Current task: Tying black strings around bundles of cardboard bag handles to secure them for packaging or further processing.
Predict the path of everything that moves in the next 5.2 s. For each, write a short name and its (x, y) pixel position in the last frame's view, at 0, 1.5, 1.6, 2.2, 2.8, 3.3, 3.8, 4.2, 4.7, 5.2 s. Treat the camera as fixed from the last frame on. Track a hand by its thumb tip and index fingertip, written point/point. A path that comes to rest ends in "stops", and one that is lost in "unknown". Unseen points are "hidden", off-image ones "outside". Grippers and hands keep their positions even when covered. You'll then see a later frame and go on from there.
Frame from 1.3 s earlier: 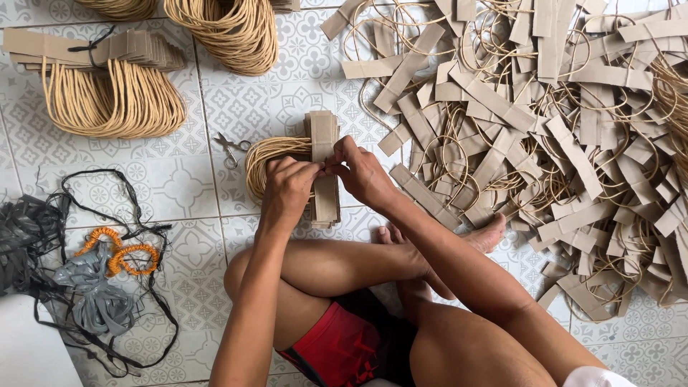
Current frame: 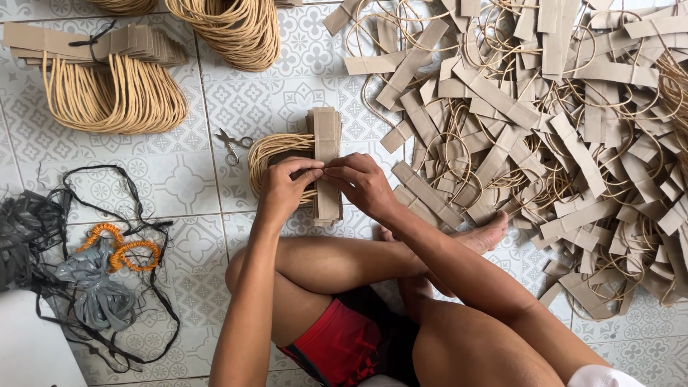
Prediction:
small tied bundle of bag handles: (303, 161) (305, 163) (304, 160) (305, 161) (306, 170) (306, 170) (309, 177) (312, 174) (314, 165) (298, 169)
left hand: (322, 170)/(323, 165) (294, 162)/(292, 153) (303, 158)/(297, 158) (311, 163)/(305, 171) (337, 163)/(312, 179) (348, 168)/(325, 186) (326, 148)/(310, 173) (339, 144)/(324, 167) (289, 189)/(280, 179) (294, 199)/(269, 183)
right hand: (328, 176)/(326, 174) (342, 173)/(344, 170) (337, 178)/(343, 169) (335, 178)/(336, 176) (324, 180)/(339, 158) (316, 187)/(341, 161) (340, 162)/(356, 152) (326, 163)/(342, 150) (367, 169)/(375, 158) (351, 151)/(359, 146)

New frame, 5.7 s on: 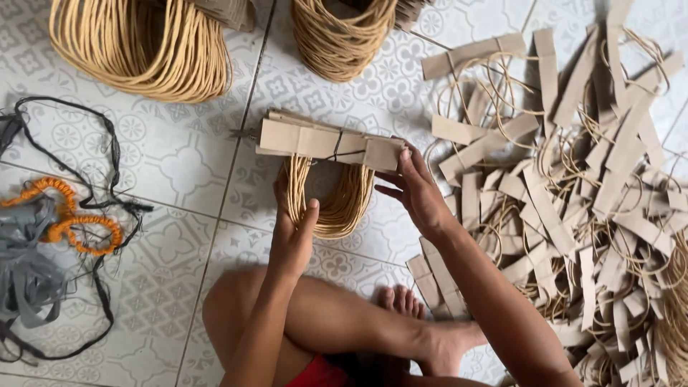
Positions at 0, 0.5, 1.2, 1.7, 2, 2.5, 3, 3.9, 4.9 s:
small tied bundle of bag handles: (328, 167) (308, 90) (325, 36) (325, 43) (320, 41) (298, 24) (441, 292) stops
large tied bundle of bag handles: (145, 41) (145, 41) (145, 41) (145, 41) outside outside outside stops
small metal scissors: (246, 133) (246, 133) (246, 133) (246, 133) (246, 133) (246, 133) (241, 127) (293, 181) (43, 240)
left hand: (318, 191)/(286, 160) (286, 115)/(256, 97) (294, 61)/(283, 44) (279, 84)/(267, 75) (111, 68)/(112, 68) (119, 43)/(125, 42) (242, 134)/(227, 114) (265, 210)/(266, 192) (167, 285)/(147, 271)
right hand: (407, 147)/(399, 138) (388, 83)/(384, 82) (401, 20)/(398, 33) (405, 15)/(411, 30) (342, 90)/(381, 70) (335, 97)/(354, 78) (349, 116)/(358, 113) (301, 190)/(297, 177) (122, 230)/(103, 223)

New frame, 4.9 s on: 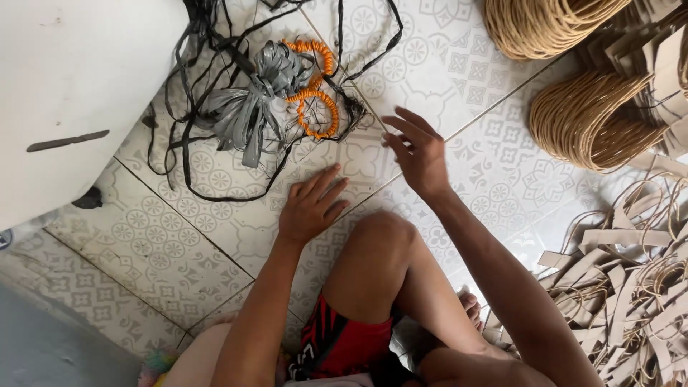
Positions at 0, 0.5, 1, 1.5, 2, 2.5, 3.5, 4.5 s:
single cardboard bag handle: hidden hidden (618, 379) (573, 335) outside outside outside outside
single cardboard bag handle: hidden hidden hidden hidden hidden hidden (652, 351) (687, 357)
left hand: (350, 200)/(349, 178) (338, 173)/(332, 153) (565, 197)/(570, 179) (618, 340)/(648, 338) outside outside (664, 374)/(674, 370) (685, 361)/outside
right hand: (389, 135)/(383, 118) (567, 265)/(560, 254) outside outside outside outside outside outside

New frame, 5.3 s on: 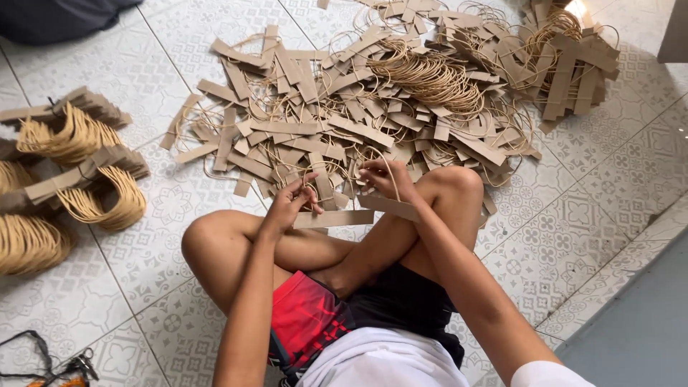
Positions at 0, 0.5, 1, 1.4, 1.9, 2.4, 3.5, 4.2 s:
single cardboard bag handle: (387, 202) (380, 194) (344, 208) (336, 212) (328, 199) (316, 204) (293, 200) (288, 147)
single cardboard bag handle: (331, 217) (330, 213) (323, 215) (309, 220) (324, 196) (314, 201) (291, 197) (284, 146)
left hand: (311, 187)/(317, 174) (312, 183)/(318, 171) (308, 180)/(321, 179) (308, 181)/(313, 194) (300, 175)/(320, 165) (318, 189)/(322, 185) (286, 171)/(300, 182) (289, 177)/(305, 181)
right hand: (360, 175)/(361, 168) (356, 175)/(359, 173) (348, 175)/(351, 170) (341, 187)/(346, 176) (357, 162)/(360, 176) (354, 168)/(357, 171) (351, 164)/(350, 173) (292, 194)/(289, 192)

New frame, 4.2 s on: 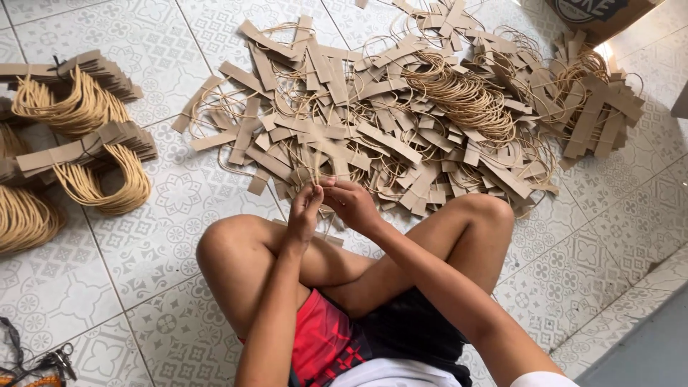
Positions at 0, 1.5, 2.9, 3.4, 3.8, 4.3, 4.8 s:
single cardboard bag handle: (320, 148) (303, 174) (389, 210) (397, 211) (399, 217) (406, 203) (403, 207)
single cardboard bag handle: (317, 146) (301, 172) (389, 205) (400, 208) (401, 214) (407, 200) (403, 203)
left hand: (321, 182)/(336, 186) (260, 181)/(272, 179) (345, 194)/(342, 213) (336, 182)/(339, 203) (338, 184)/(344, 202) (347, 190)/(351, 206) (351, 204)/(354, 221)
right hand: (318, 197)/(315, 195) (410, 178)/(412, 177) (376, 194)/(384, 157) (386, 186)/(384, 190) (397, 182)/(388, 190) (401, 174)/(397, 197) (397, 179)/(394, 202)

